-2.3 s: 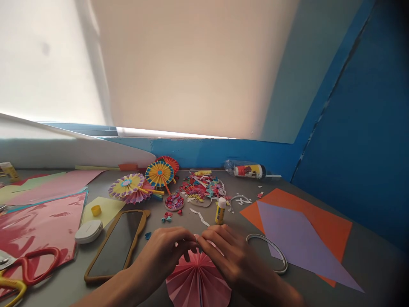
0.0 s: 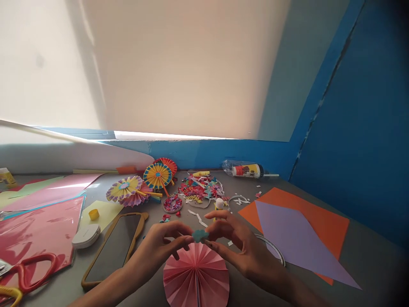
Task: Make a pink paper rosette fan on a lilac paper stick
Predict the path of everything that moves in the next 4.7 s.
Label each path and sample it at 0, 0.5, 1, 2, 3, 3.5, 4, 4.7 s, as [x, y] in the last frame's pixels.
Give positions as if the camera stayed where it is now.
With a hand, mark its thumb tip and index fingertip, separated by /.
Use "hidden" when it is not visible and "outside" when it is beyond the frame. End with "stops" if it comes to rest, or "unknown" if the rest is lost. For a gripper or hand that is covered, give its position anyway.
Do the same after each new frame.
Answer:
light blue paper flower cutout: [200, 235] [197, 239] [196, 233] [204, 255] [201, 254] [198, 265] [197, 270] [197, 271]
left hand: [194, 237]/[197, 238] [190, 230]/[196, 246] [192, 233]/[192, 242] [183, 270]/[187, 256] [189, 270]/[193, 265] [188, 272]/[192, 265] [188, 274]/[194, 266] [185, 278]/[192, 268]
right hand: [211, 243]/[207, 218] [221, 261]/[203, 249] [227, 232]/[212, 223] [203, 236]/[206, 247] [201, 244]/[203, 252] [195, 254]/[200, 259] [194, 258]/[199, 261] [197, 261]/[202, 266]

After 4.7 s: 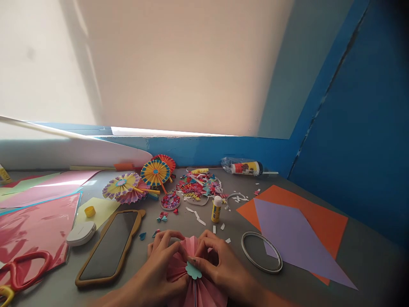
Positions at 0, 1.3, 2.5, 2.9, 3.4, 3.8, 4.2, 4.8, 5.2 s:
pink paper rosette fan on lilac stick: [195, 272] [197, 274] [188, 233] [182, 245] [182, 252] [184, 245] [184, 238] [185, 238] [186, 244]
light blue paper flower cutout: [194, 269] [199, 271] [186, 229] [181, 242] [180, 248] [182, 240] [182, 236] [183, 233] [184, 243]
left hand: [181, 276]/[189, 266] outside/[207, 273] [179, 246]/[183, 218] [171, 258]/[182, 225] [169, 265]/[183, 235] [171, 258]/[180, 228] [175, 251]/[180, 223] [175, 251]/[179, 229] [177, 261]/[182, 234]
right hand: [194, 259]/[198, 265] [209, 243]/[205, 246] [216, 210]/[212, 210] [209, 233]/[205, 233] [210, 242]/[205, 243] [217, 237]/[208, 229] [212, 236]/[205, 233] [225, 235]/[219, 224] [213, 239]/[209, 233]

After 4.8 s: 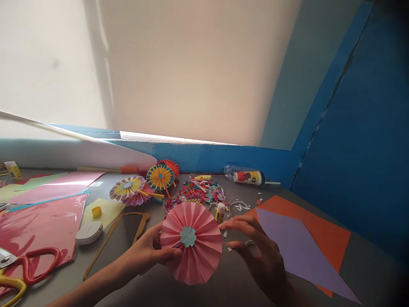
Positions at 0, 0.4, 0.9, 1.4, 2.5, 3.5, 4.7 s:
pink paper rosette fan on lilac stick: [190, 241] [191, 247] [194, 254] [190, 243] [188, 249] [187, 244] [181, 234]
light blue paper flower cutout: [188, 236] [190, 245] [193, 251] [188, 240] [187, 246] [186, 242] [181, 228]
left hand: [182, 253]/[184, 232] [184, 262]/[187, 237] [187, 267]/[192, 240] [185, 256]/[189, 240] [187, 259]/[194, 246] [187, 250]/[191, 236] [181, 237]/[185, 230]
right hand: [229, 239]/[224, 229] [218, 243]/[214, 236] [223, 250]/[214, 249] [228, 248]/[219, 244] [225, 244]/[219, 241] [226, 241]/[218, 244] [230, 240]/[211, 236]

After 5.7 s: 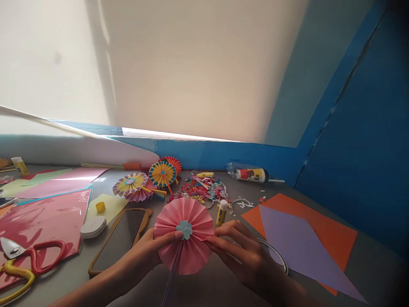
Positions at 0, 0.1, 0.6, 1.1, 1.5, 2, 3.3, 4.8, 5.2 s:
pink paper rosette fan on lilac stick: [184, 234] [184, 234] [188, 239] [190, 246] [190, 248] [185, 232] [193, 247] [195, 250] [191, 250]
light blue paper flower cutout: [184, 229] [184, 230] [187, 235] [190, 242] [192, 245] [185, 230] [192, 244] [195, 246] [189, 248]
left hand: [185, 231]/[191, 227] [186, 232]/[192, 228] [187, 237]/[193, 231] [192, 246]/[199, 238] [193, 248]/[196, 237] [184, 232]/[190, 220] [192, 247]/[197, 236] [191, 247]/[201, 239] [189, 244]/[194, 239]
right hand: [218, 247]/[207, 240] [217, 247]/[206, 241] [221, 245]/[212, 244] [214, 250]/[211, 252] [216, 246]/[211, 251] [230, 236]/[219, 235] [233, 237]/[223, 243] [231, 241]/[223, 247] [228, 249]/[223, 241]

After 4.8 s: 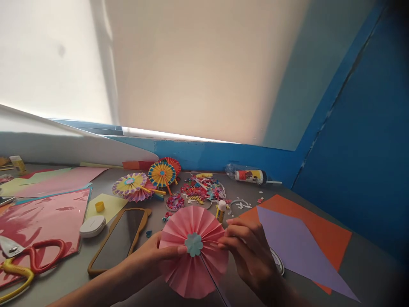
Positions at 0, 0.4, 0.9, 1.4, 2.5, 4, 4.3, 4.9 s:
pink paper rosette fan on lilac stick: [194, 249] [190, 249] [192, 251] [186, 235] [185, 233] [181, 230] [187, 241] [188, 256]
light blue paper flower cutout: [194, 245] [188, 246] [192, 247] [185, 231] [186, 233] [181, 227] [187, 236] [186, 251]
left hand: [190, 246]/[199, 238] [188, 243]/[193, 238] [189, 244]/[196, 239] [185, 234]/[191, 230] [184, 235]/[188, 225] [181, 229]/[186, 216] [185, 235]/[192, 225] [188, 241]/[191, 229]
right hand: [229, 240]/[221, 246] [226, 247]/[221, 240] [227, 242]/[220, 245] [223, 248]/[217, 245] [229, 236]/[213, 228] [220, 245]/[211, 239] [225, 240]/[213, 238] [228, 242]/[215, 235]

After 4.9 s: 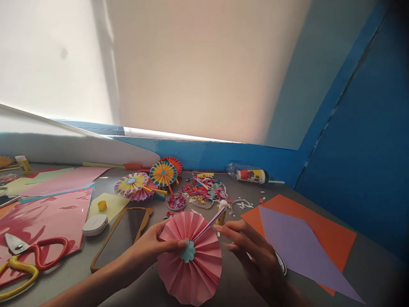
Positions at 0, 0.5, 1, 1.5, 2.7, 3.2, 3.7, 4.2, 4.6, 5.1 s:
pink paper rosette fan on lilac stick: [189, 255] [190, 254] [193, 264] [188, 247] [191, 255] [188, 251] [189, 243] [189, 246] [189, 262] [189, 253]
light blue paper flower cutout: [187, 251] [189, 250] [192, 260] [187, 243] [190, 249] [190, 246] [188, 238] [190, 243] [189, 257] [188, 249]
left hand: [190, 241]/[192, 229] [190, 243]/[195, 232] [192, 256]/[195, 232] [186, 240]/[188, 229] [190, 247]/[194, 232] [189, 244]/[193, 230] [186, 236]/[191, 226] [188, 243]/[191, 229] stops
right hand: [230, 242]/[217, 235] [218, 250]/[213, 245] [223, 250]/[220, 258] [218, 246]/[212, 240] [226, 245]/[219, 247] [219, 245]/[213, 247] [227, 245]/[219, 244] [223, 240]/[217, 242] [228, 253]/[217, 253] [217, 245]/[214, 243]

